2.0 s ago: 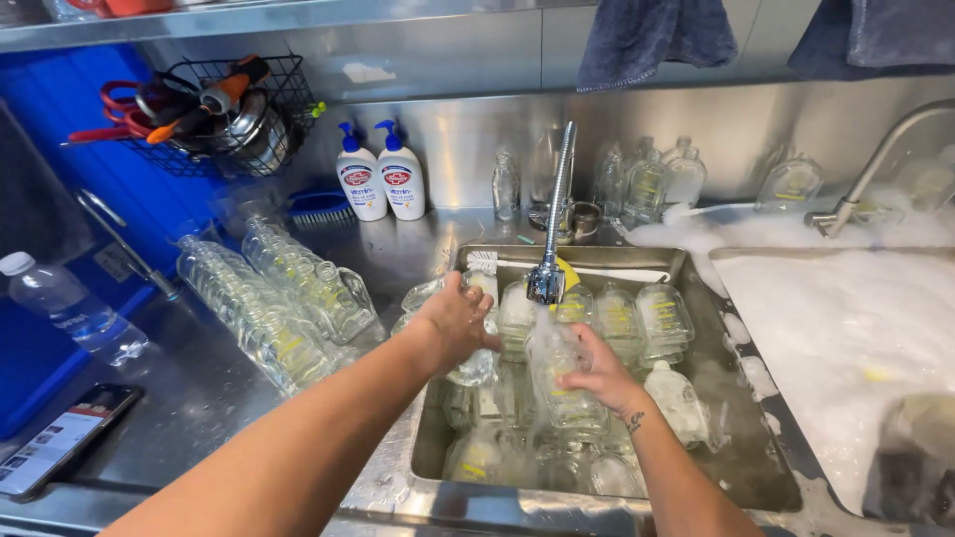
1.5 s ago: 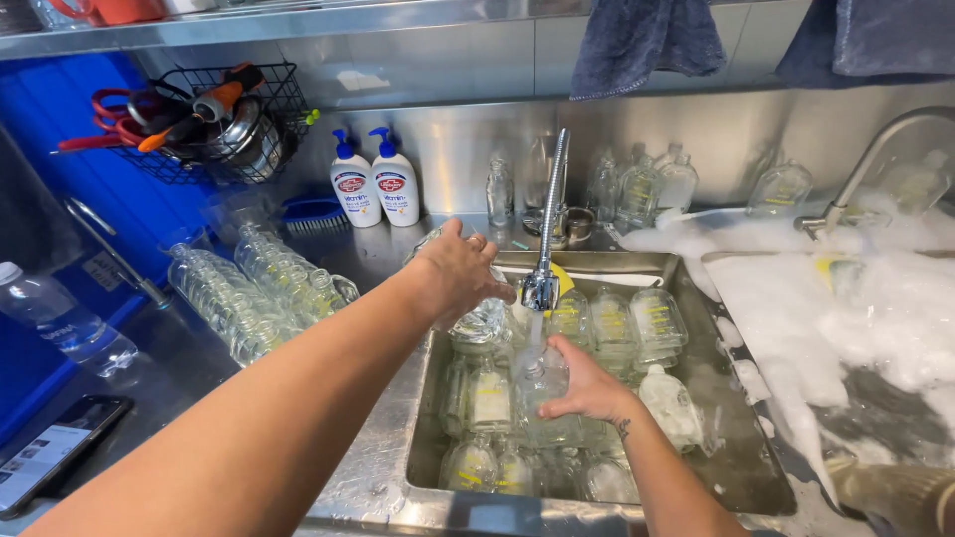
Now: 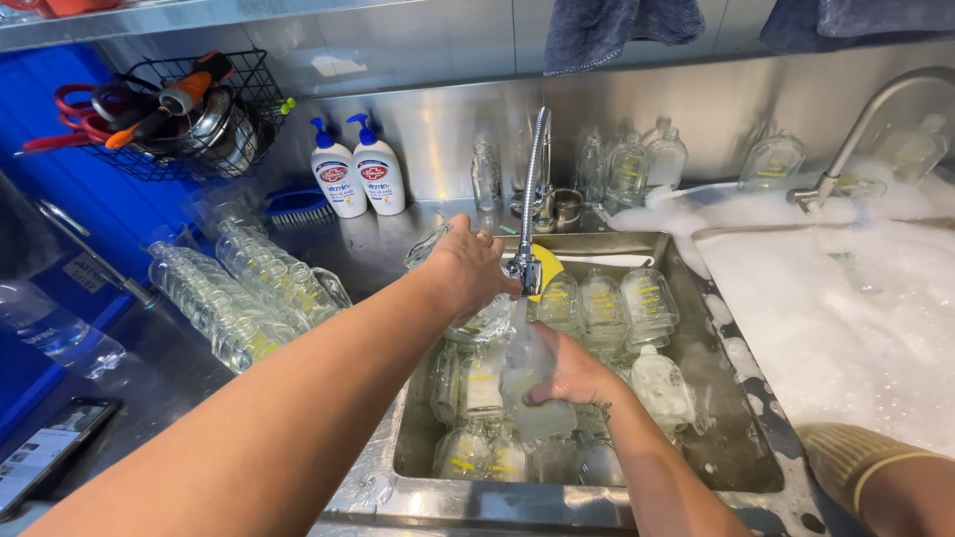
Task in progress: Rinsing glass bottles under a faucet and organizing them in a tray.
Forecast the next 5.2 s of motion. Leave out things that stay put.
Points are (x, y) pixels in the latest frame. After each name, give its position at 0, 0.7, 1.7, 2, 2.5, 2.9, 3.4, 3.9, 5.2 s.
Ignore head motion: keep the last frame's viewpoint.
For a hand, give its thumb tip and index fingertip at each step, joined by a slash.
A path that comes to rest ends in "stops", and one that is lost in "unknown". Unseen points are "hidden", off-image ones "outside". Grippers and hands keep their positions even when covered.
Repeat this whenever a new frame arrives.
pair of clear glass bottles with yellow print: (460, 291) (458, 293) (424, 298) (418, 303) (414, 307) (414, 315) (452, 405) (332, 391) (275, 354)
pair of clear glass bottles with yellow print: (536, 388) (536, 398) (537, 399) (539, 403) (541, 408) (540, 405) (541, 404) (538, 399) (532, 395)
left hand: (449, 300)/(517, 293) (447, 311)/(516, 295) (473, 353)/(479, 331) (463, 355)/(474, 331) (453, 361)/(469, 339) (451, 361)/(476, 343) (410, 432)/(480, 373) (365, 399)/(289, 344) (328, 337)/(327, 293)
right hand: (532, 402)/(522, 340) (527, 416)/(523, 346) (527, 417)/(513, 342) (535, 416)/(519, 348) (539, 418)/(521, 359) (520, 424)/(522, 348) (544, 415)/(535, 353) (531, 404)/(513, 343) (528, 414)/(526, 338)

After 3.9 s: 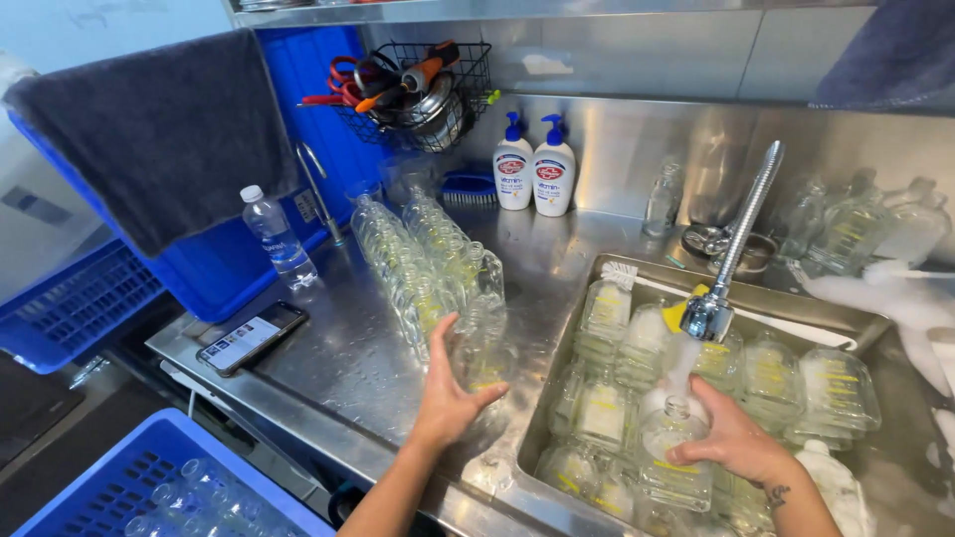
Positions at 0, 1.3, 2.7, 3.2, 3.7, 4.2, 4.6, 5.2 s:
pair of clear glass bottles with yellow print: (480, 365) (432, 314) stops
pair of clear glass bottles with yellow print: (676, 449) (673, 443) (670, 394) (669, 398) (684, 402) (668, 377) stops
left hand: (513, 384)/(457, 311) (478, 314)/(491, 274) (693, 438)/(658, 375) (690, 437)/(654, 374) (709, 445)/(671, 373) (696, 408)/(657, 351) (699, 416)/(662, 354) (698, 411)/(664, 345)
right hand: (669, 452)/(660, 381) (667, 462)/(678, 380) (665, 394)/(672, 345) (656, 417)/(678, 362) (746, 380)/(722, 377) (697, 360)/(683, 358) (705, 381)/(696, 372) (693, 393)/(688, 375)

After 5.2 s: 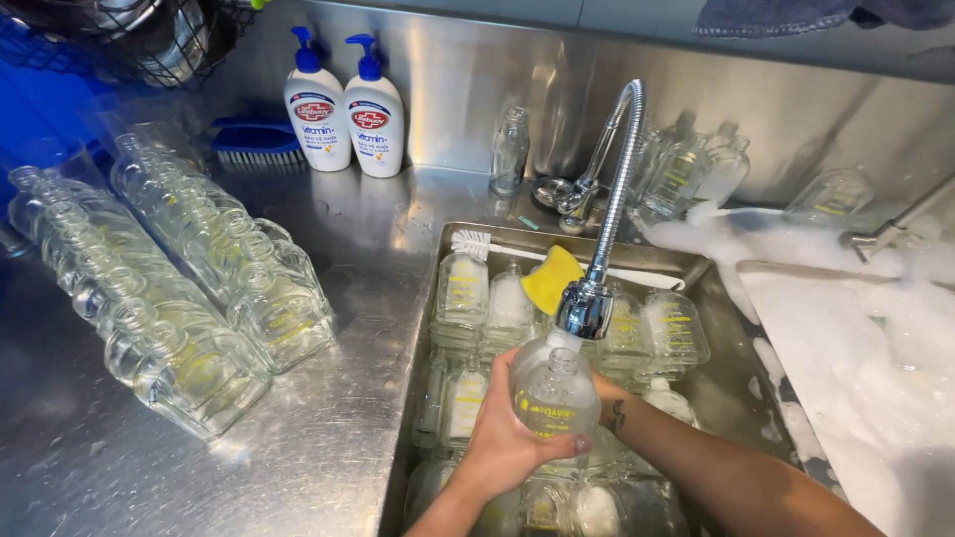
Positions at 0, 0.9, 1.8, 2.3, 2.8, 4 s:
pair of clear glass bottles with yellow print: (555, 400) (551, 415) (539, 425) (528, 439) (532, 450) (543, 473)
pair of clear glass bottles with yellow print: hidden (733, 386) (715, 386) (709, 384) (703, 388) (710, 382)
left hand: (590, 444)/(537, 354) (586, 464)/(523, 373) (572, 474)/(511, 380) (561, 477)/(502, 387) (560, 488)/(508, 382) (566, 530)/(526, 406)
right hand: (561, 376)/(552, 355) (786, 375)/(751, 351) (762, 371)/(728, 354) (730, 370)/(720, 355) (720, 374)/(714, 360) (714, 366)/(715, 358)

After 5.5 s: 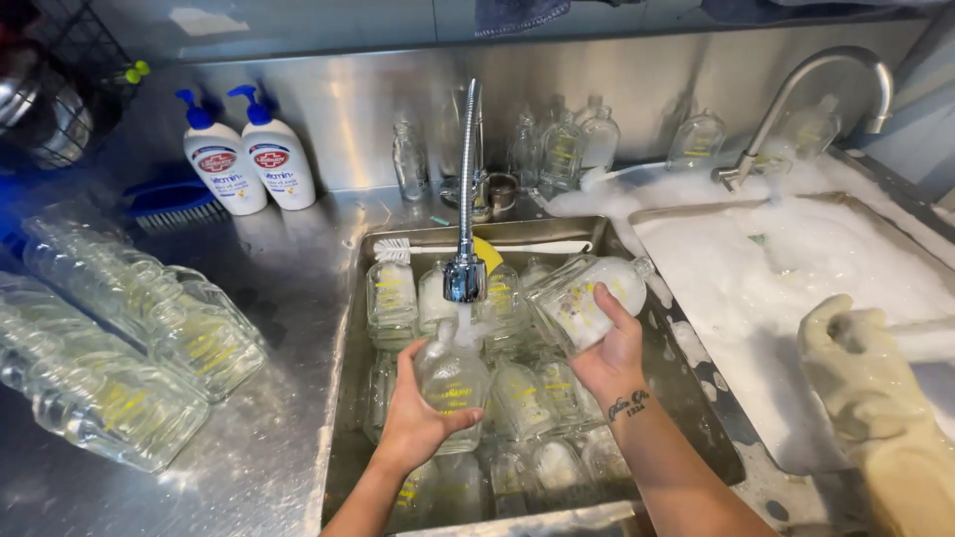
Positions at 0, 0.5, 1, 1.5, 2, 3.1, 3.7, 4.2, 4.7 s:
pair of clear glass bottles with yellow print: (452, 388) (455, 378) (487, 368) (426, 401) (370, 308) (391, 305) (395, 304) (397, 305) (389, 300)
pair of clear glass bottles with yellow print: (588, 301) (578, 308) (595, 303) (540, 352) (472, 404) (470, 397) (468, 409) stops
left hand: (485, 408)/(430, 338) (488, 407)/(433, 335) (493, 395)/(491, 313) (366, 419)/(440, 352) (328, 366)/(420, 270) (346, 345)/(436, 281) (355, 338)/(440, 284) (365, 337)/(445, 287) (377, 329)/(458, 290)
right hand: (595, 285)/(585, 276) (584, 298)/(575, 280) (600, 292)/(594, 276) (527, 351)/(544, 304) (464, 430)/(472, 338) (465, 432)/(466, 353) (463, 437)/(464, 356) (470, 439)/(468, 360) (467, 446)/(468, 363)

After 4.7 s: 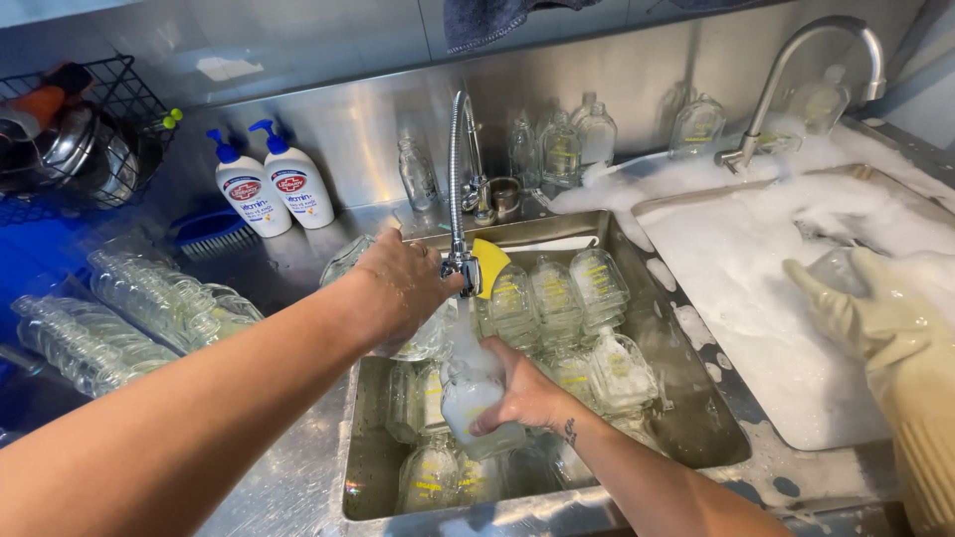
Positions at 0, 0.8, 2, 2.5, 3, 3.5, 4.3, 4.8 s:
pair of clear glass bottles with yellow print: (388, 298) (370, 290) (343, 316) (343, 308) (340, 319) (331, 318) (334, 303) (330, 304)
pair of clear glass bottles with yellow print: (479, 404) (482, 402) (487, 404) (498, 422) (500, 419) (501, 418) (497, 392) (492, 396)
left hand: (377, 325)/(453, 285) (409, 307)/(454, 289) (389, 382)/(414, 351) (398, 374)/(422, 334) (396, 387)/(430, 344) (399, 382)/(427, 348) (419, 370)/(431, 325) (410, 372)/(431, 322)
right hand: (475, 433)/(474, 357) (477, 432)/(474, 356) (480, 432)/(489, 349) (501, 448)/(477, 380) (497, 441)/(474, 373) (499, 441)/(484, 377) (480, 408)/(495, 346) (478, 410)/(493, 350)

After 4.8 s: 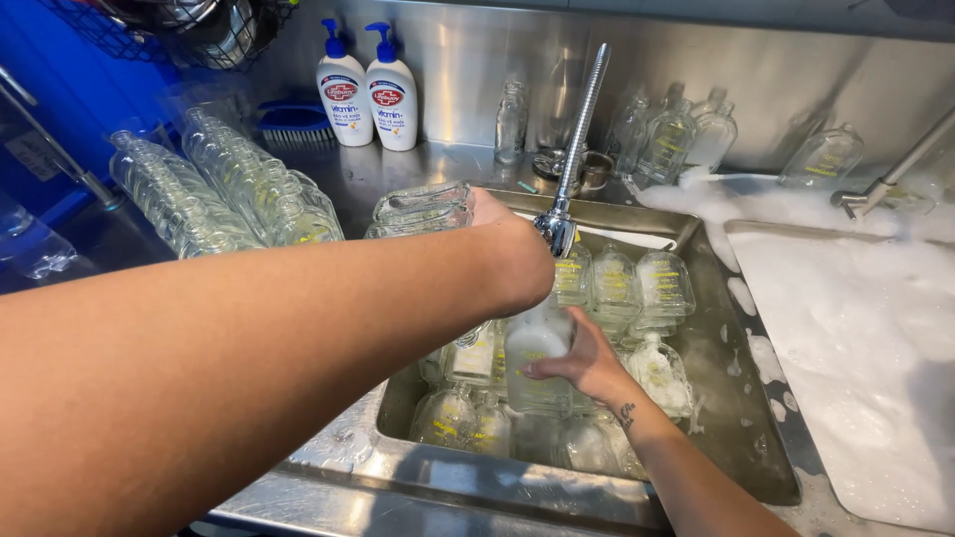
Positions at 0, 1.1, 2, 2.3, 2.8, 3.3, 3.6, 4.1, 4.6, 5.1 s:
pair of clear glass bottles with yellow print: (424, 219) (429, 261) (467, 347) (412, 290) (463, 335) (529, 356) (534, 341) stops
pair of clear glass bottles with yellow print: (539, 361) (540, 362) (538, 342) (513, 331) (581, 345) (711, 231) (712, 258) (715, 279) (742, 313) (739, 240)
left hand: (487, 309)/(512, 269) (482, 360)/(503, 305) (412, 392)/(498, 285) (418, 334)/(408, 213) (484, 342)/(448, 280) (550, 387)/(541, 318) (550, 378)/(541, 310) stops
right hand: (524, 370)/(549, 318) (529, 368)/(552, 321) (534, 328)/(539, 312) (529, 291)/(530, 296) (596, 296)/(599, 302) (738, 215)/(693, 212) (740, 255)/(676, 247) (750, 271)/(703, 265) (777, 306)/(714, 292) (780, 223)/(708, 206)

